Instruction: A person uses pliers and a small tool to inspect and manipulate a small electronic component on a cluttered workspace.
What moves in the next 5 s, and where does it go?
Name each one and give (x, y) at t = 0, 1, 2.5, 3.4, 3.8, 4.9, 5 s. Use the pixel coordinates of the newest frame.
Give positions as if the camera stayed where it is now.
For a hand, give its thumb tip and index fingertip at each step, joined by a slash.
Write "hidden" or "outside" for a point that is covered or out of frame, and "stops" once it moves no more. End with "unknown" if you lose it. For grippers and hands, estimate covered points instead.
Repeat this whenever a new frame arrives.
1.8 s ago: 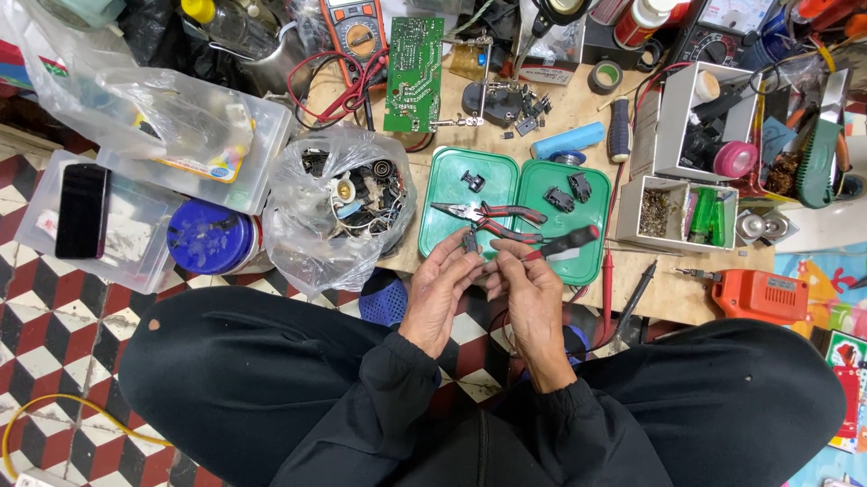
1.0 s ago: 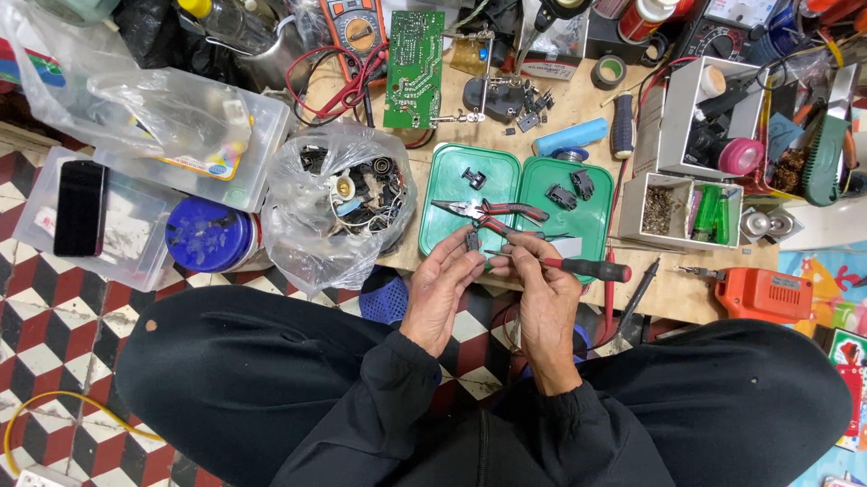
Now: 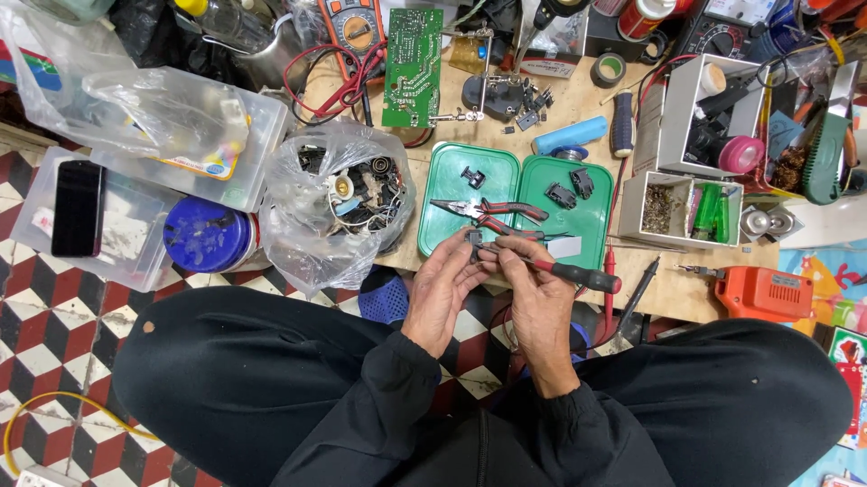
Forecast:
red and black screwdriver: (549, 266) (551, 264) (549, 268) (535, 276) (525, 281) (502, 266) (499, 267)
small black switch component: (474, 242) (468, 244) (468, 245) (469, 245) (468, 244) (441, 232) (437, 230)
left hand: (466, 248)/(470, 228) (456, 242)/(467, 237) (455, 242)/(470, 240) (456, 241)/(469, 237) (454, 241)/(466, 227) (450, 238)/(443, 221) (445, 237)/(438, 219)
right hand: (503, 252)/(498, 239) (507, 249)/(503, 239) (504, 251)/(501, 237) (494, 256)/(490, 240) (492, 256)/(484, 243) (486, 274)/(498, 247) (503, 278)/(508, 254)

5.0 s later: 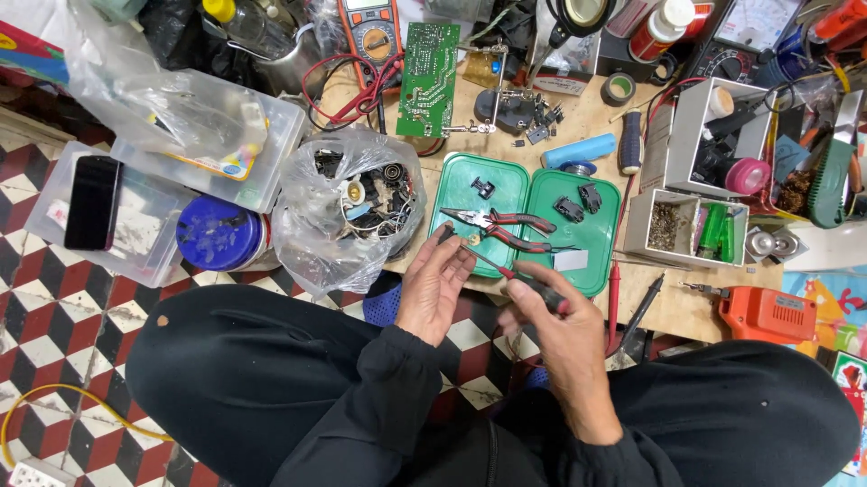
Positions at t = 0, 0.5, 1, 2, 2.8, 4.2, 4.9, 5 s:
red and black screwdriver: (508, 273) (508, 276) (505, 277) (503, 279) (510, 280) (505, 281) (535, 275) (557, 259)
small black switch component: (446, 235) (449, 238) (450, 238) (449, 238) (452, 239) (451, 239) (457, 245) (464, 251)
left hand: (454, 242)/(446, 226) (437, 240)/(448, 225) (437, 241)/(447, 226) (437, 242)/(444, 227) (440, 243)/(448, 225) (440, 242)/(446, 226) (442, 245)/(456, 236) (449, 247)/(465, 244)
right hand: (512, 284)/(517, 261) (515, 293)/(513, 274) (513, 296)/(506, 274) (509, 301)/(504, 279) (518, 294)/(512, 280) (512, 296)/(508, 278) (545, 292)/(528, 271) (573, 274)/(551, 246)

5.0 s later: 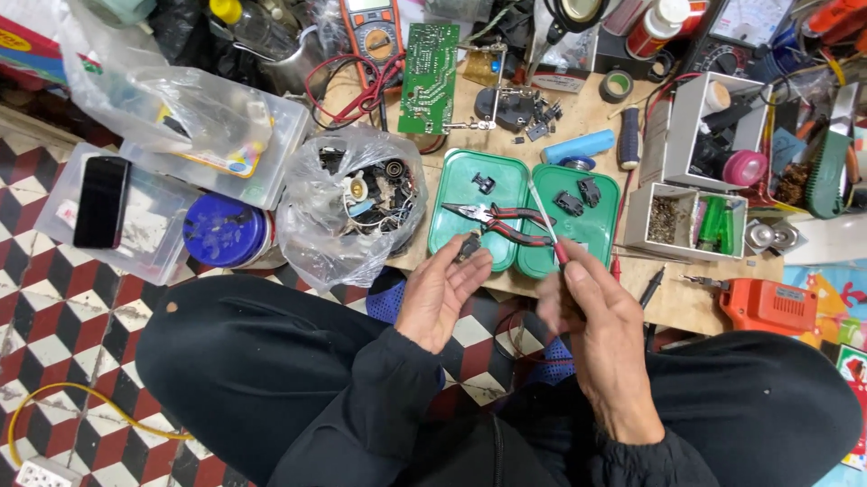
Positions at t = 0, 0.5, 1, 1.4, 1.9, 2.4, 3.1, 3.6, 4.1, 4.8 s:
red and black screwdriver: (561, 256) (528, 260) (529, 262) (530, 263) (541, 265) (534, 265) (531, 271) (526, 276) (525, 282) (518, 280)
small black switch component: (469, 249) (499, 269) (499, 270) (499, 271) (505, 264) (502, 263) (502, 260) (501, 268) (498, 275) (494, 276)
left hand: (454, 244)/(470, 242) (483, 250)/(497, 265) (485, 252)/(496, 266) (484, 252)/(498, 264) (491, 261)/(498, 257) (492, 261)/(491, 244) (498, 267)/(495, 240) (487, 271)/(496, 255) (498, 294)/(499, 259) (496, 293)/(496, 262)
right hand: (577, 270)/(555, 243) (522, 269)/(512, 255) (520, 269)/(516, 257) (519, 270)/(515, 258) (523, 269)/(522, 262) (523, 270)/(518, 265) (517, 275)/(514, 256) (484, 289)/(507, 247) (489, 295)/(506, 261) (486, 295)/(502, 263)

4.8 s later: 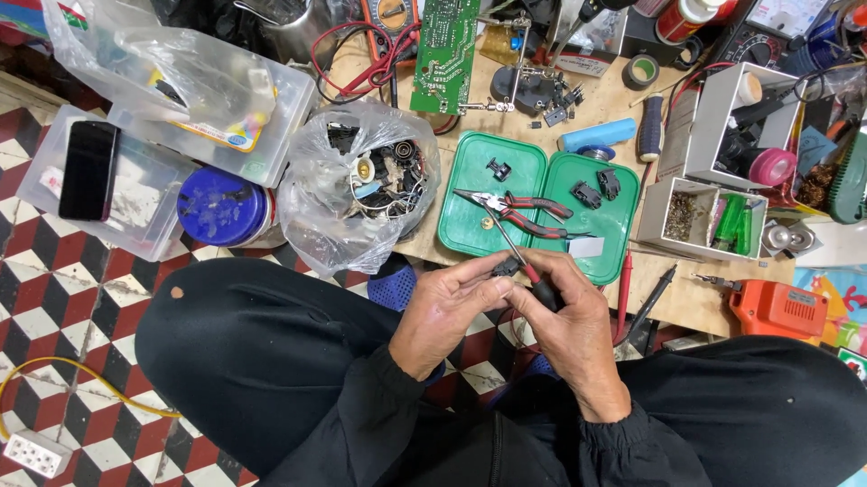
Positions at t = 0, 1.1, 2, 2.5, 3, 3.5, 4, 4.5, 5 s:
red and black screwdriver: (531, 273) (534, 309) (530, 304) (524, 295) (525, 297) (531, 307) stops
small black switch component: (505, 268) (480, 248) (481, 248) (482, 245) (482, 246) (485, 246) stops
left hand: (508, 286)/(507, 253) (464, 254)/(479, 232) (465, 252)/(480, 231) (468, 251)/(482, 233) (470, 252)/(482, 235) (474, 254)/(484, 232) (477, 254)/(486, 236) (492, 273)/(489, 232) (487, 271)/(486, 233)
right hand: (497, 288)/(515, 255) (541, 322)/(527, 294) (533, 322)/(522, 290) (533, 326)/(521, 289) (530, 323)/(519, 291) (537, 316)/(522, 296) stops

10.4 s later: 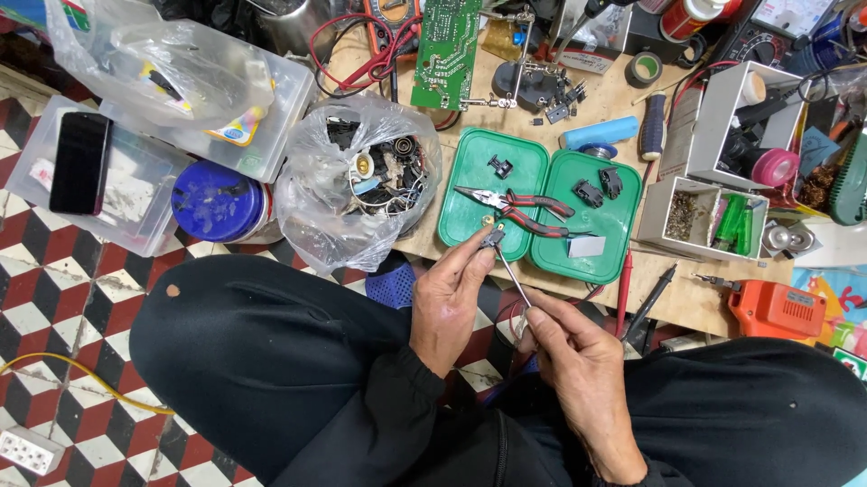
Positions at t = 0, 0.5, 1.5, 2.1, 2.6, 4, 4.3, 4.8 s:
red and black screwdriver: (530, 307) (531, 305) (539, 299) (544, 292) (522, 251) (584, 225) (578, 224) (573, 226)
small black switch component: (493, 238) (492, 239) (482, 237) (480, 242) (494, 256) (550, 225) (546, 224) (541, 226)
left hand: (490, 261)/(492, 229) (493, 262)/(491, 227) (469, 248)/(472, 224) (461, 247)/(472, 238) (485, 244)/(490, 250) (538, 235)/(534, 211) (531, 229)/(534, 210) (527, 230)/(526, 212)
right hand: (535, 319)/(522, 298) (536, 320)/(525, 299) (545, 313)/(533, 294) (551, 298)/(536, 281) (509, 253)/(507, 234) (572, 228)/(569, 219) (568, 230)/(562, 222) (564, 230)/(559, 222)

